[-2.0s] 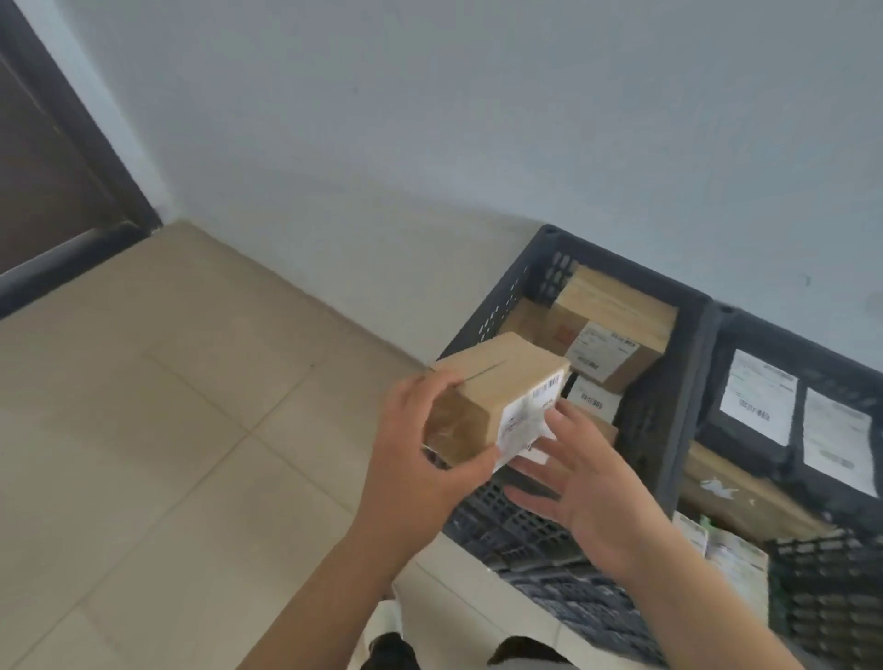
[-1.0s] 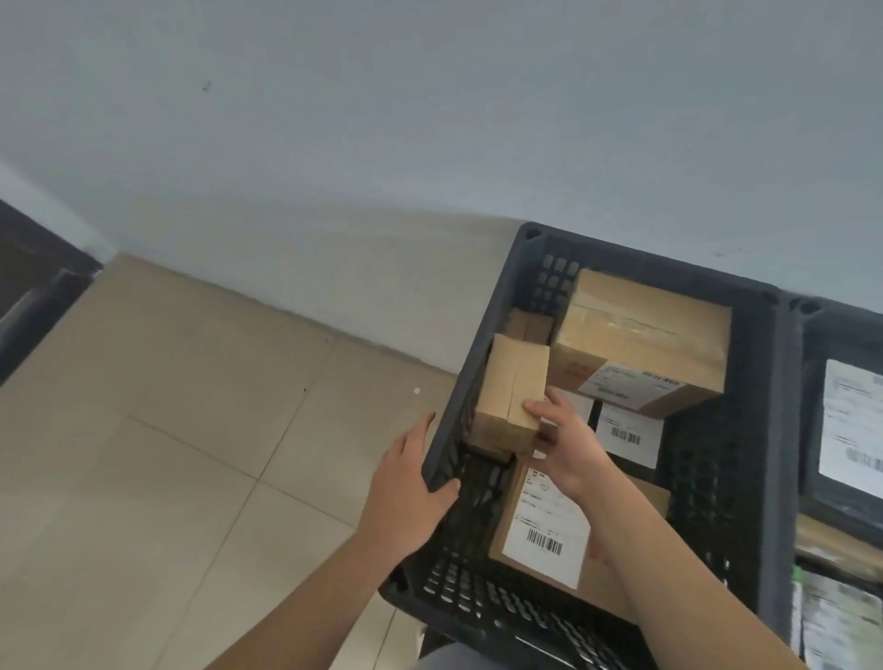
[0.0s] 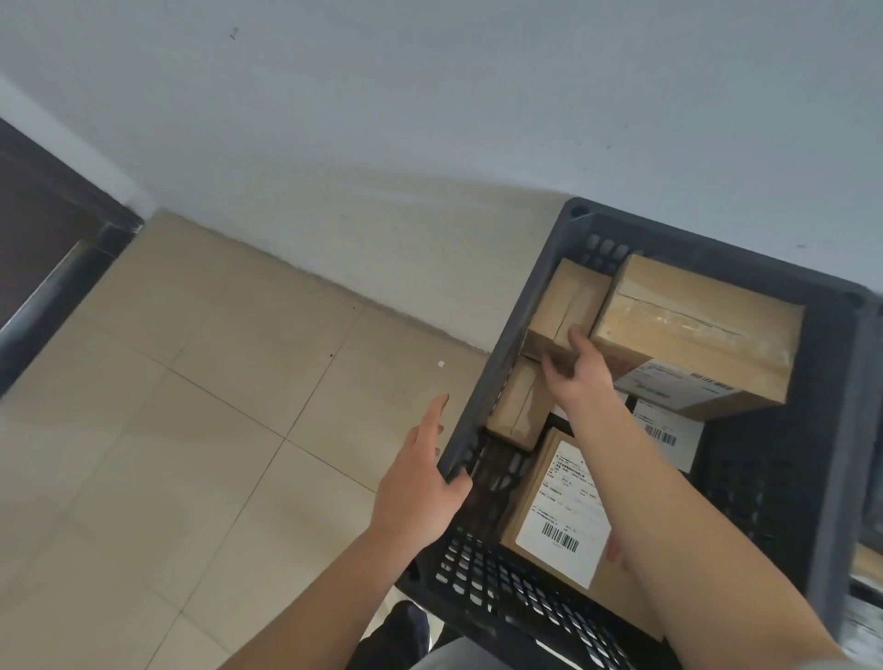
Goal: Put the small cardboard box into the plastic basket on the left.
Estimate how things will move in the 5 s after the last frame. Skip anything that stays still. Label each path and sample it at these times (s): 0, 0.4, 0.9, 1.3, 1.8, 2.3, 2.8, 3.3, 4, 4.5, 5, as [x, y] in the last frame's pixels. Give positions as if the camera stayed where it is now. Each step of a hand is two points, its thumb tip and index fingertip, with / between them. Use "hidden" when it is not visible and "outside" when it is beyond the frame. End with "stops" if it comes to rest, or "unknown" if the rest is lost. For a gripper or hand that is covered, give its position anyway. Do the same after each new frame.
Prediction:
small cardboard box: [566, 309] [565, 312] [556, 329] stops
left hand: [472, 465]/[442, 391] [472, 470]/[444, 396] [475, 467]/[444, 394] [452, 548]/[434, 472] outside outside unknown
right hand: [568, 324]/[576, 351] [558, 328]/[568, 344] [572, 340]/[582, 358] [606, 535]/[584, 517] outside unknown

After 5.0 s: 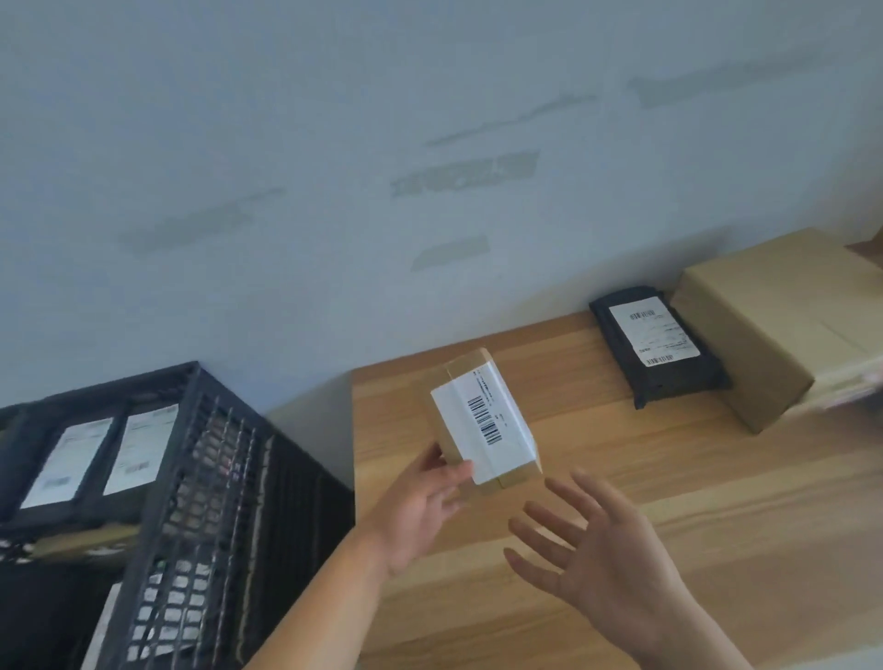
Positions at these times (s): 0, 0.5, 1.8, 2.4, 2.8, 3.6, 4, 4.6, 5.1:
small cardboard box: [480, 420] [310, 583] outside outside outside hidden outside outside outside
left hand: [482, 469]/[477, 434] outside/[321, 594] outside outside outside unknown
right hand: [562, 476]/[538, 478] outside/[325, 637] outside outside/[160, 660] outside unknown

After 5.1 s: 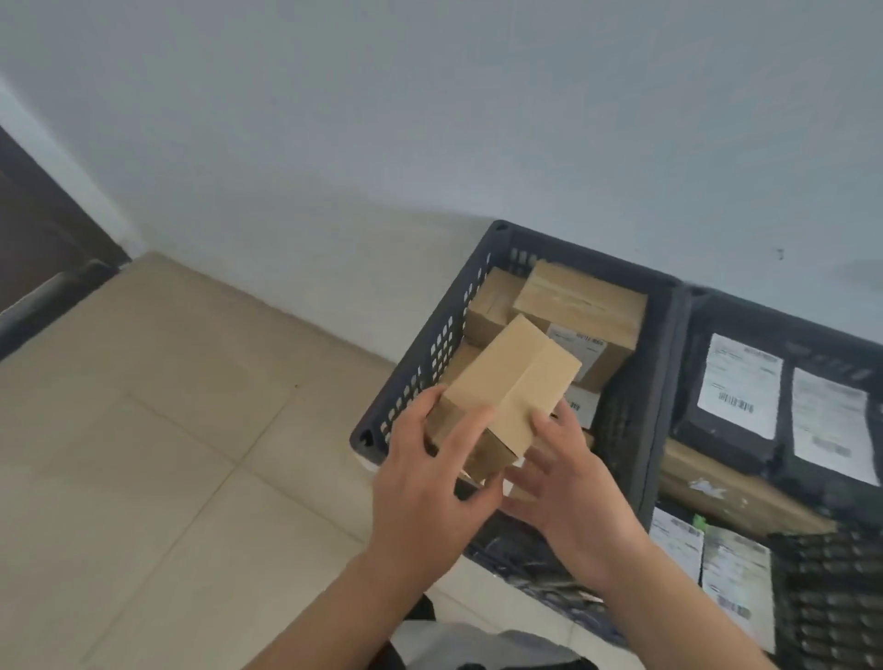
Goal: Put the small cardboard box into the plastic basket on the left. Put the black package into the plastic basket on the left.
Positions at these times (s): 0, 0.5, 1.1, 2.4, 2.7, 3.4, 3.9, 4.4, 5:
small cardboard box: [502, 397] [549, 373] [470, 343] [469, 352] [466, 355] [466, 355] hidden hidden hidden
left hand: [500, 475]/[481, 406] [436, 346]/[418, 311] [430, 351]/[424, 348] [432, 349]/[425, 346] [434, 351]/[430, 340] [633, 434]/[648, 417] outside outside unknown
right hand: [528, 416]/[523, 381] [558, 385]/[581, 382] [475, 356]/[501, 342] [483, 344]/[493, 345] [495, 354]/[511, 359] [688, 509]/[680, 489] outside outside unknown

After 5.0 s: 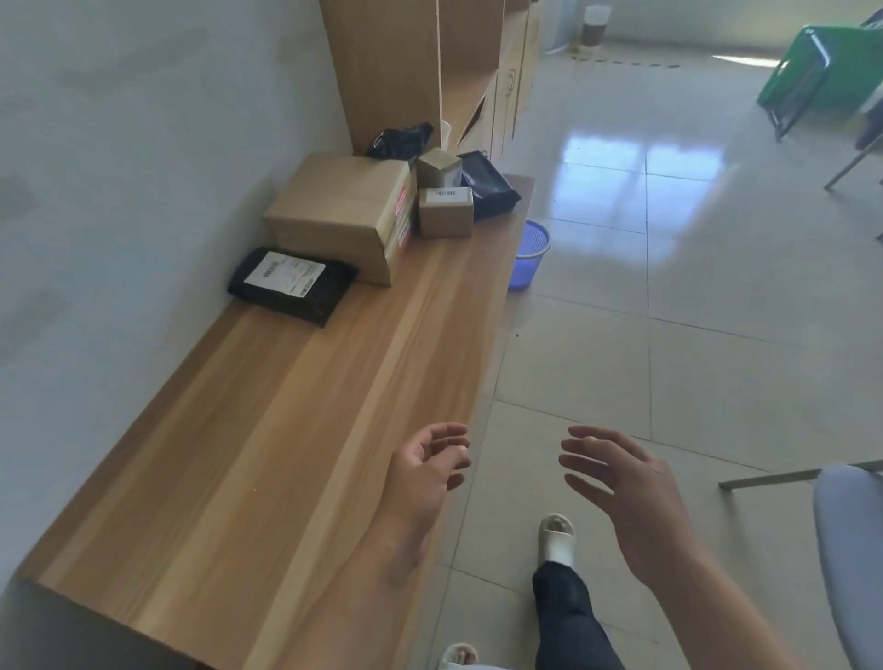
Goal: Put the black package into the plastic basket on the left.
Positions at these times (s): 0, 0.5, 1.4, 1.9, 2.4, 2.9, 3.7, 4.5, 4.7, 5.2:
black package with white label: [291, 283] [291, 283] [287, 293] [369, 292] [459, 295] [528, 236] [518, 219] [534, 231] [551, 244] [572, 304]
left hand: [461, 455]/[467, 438] [474, 315]/[475, 308] [324, 317]/[323, 320] [406, 300]/[408, 297] [520, 274]/[517, 266] [565, 203]/[515, 200] [583, 178]/[546, 187] [598, 192]/[550, 213] [622, 212]/[560, 234] [640, 281]/[587, 297]
right hand: [586, 445]/[567, 437] [573, 272]/[561, 270] [489, 225]/[479, 227] [428, 256]/[436, 269] [492, 254]/[483, 254] [537, 161]/[505, 157] [554, 152]/[533, 144] [573, 166]/[546, 178] [594, 183]/[561, 190] [649, 238]/[593, 237]

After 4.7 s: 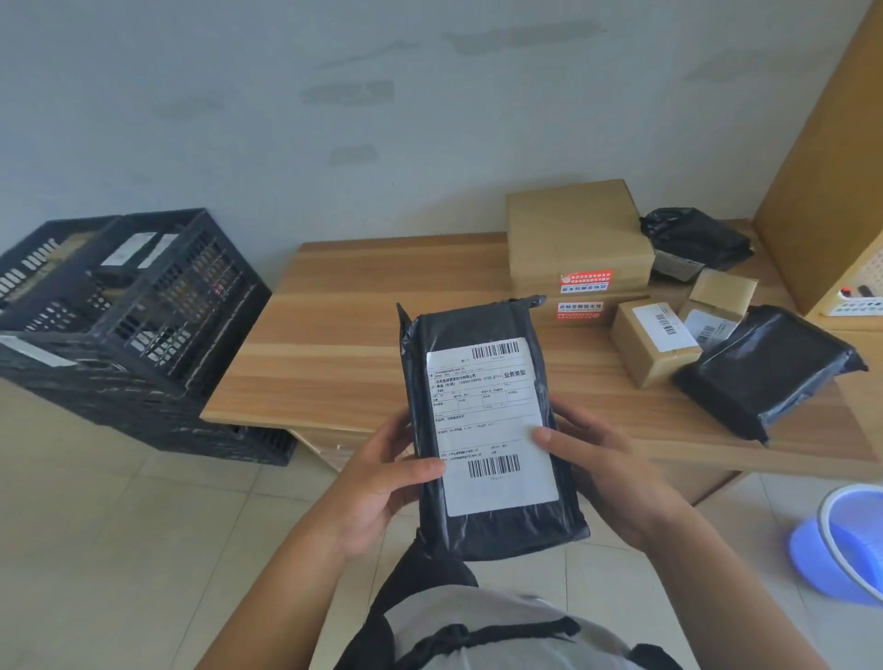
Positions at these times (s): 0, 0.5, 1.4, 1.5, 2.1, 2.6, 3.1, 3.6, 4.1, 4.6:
black package with white label: [491, 428] [350, 458] outside outside outside outside outside outside [6, 271] [43, 271]
left hand: [450, 467]/[442, 407] [295, 464]/[311, 424] outside outside outside outside outside outside outside outside
right hand: [529, 434]/[519, 396] [372, 488]/[378, 417] outside outside outside outside outside outside outside/[17, 249] [31, 281]/[33, 254]

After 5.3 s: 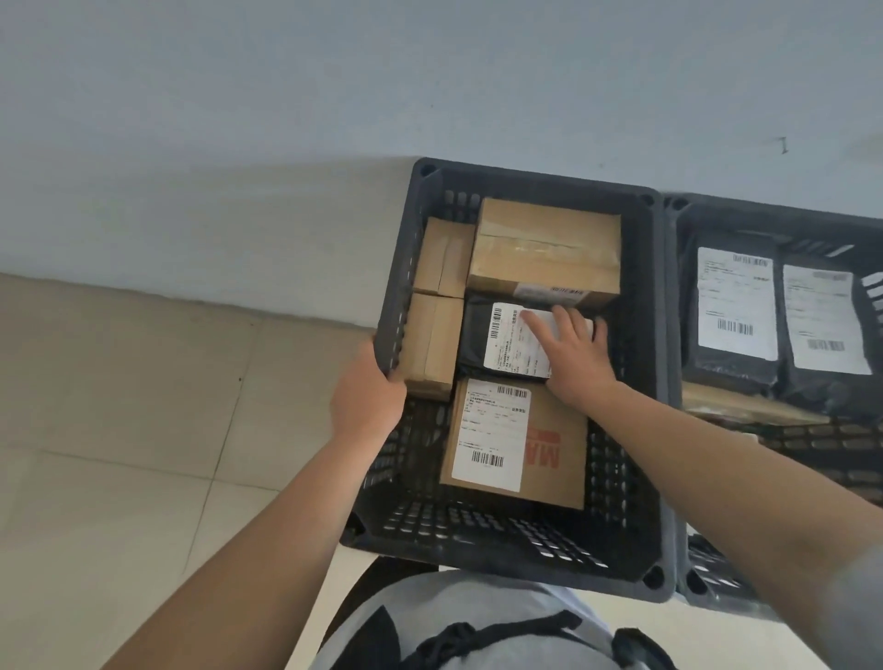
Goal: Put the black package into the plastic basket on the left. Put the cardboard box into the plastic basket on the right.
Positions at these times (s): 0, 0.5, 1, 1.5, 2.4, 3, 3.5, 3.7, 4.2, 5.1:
left hand: [394, 368]/[381, 345] [392, 367]/[378, 344] [395, 369]/[379, 346] [393, 369]/[382, 351] [696, 542]/[706, 533] outside outside outside outside outside
right hand: [551, 369]/[526, 306] [481, 379]/[502, 338] [492, 378]/[518, 338] [489, 377]/[516, 340] [743, 645]/[746, 615] outside outside outside outside outside

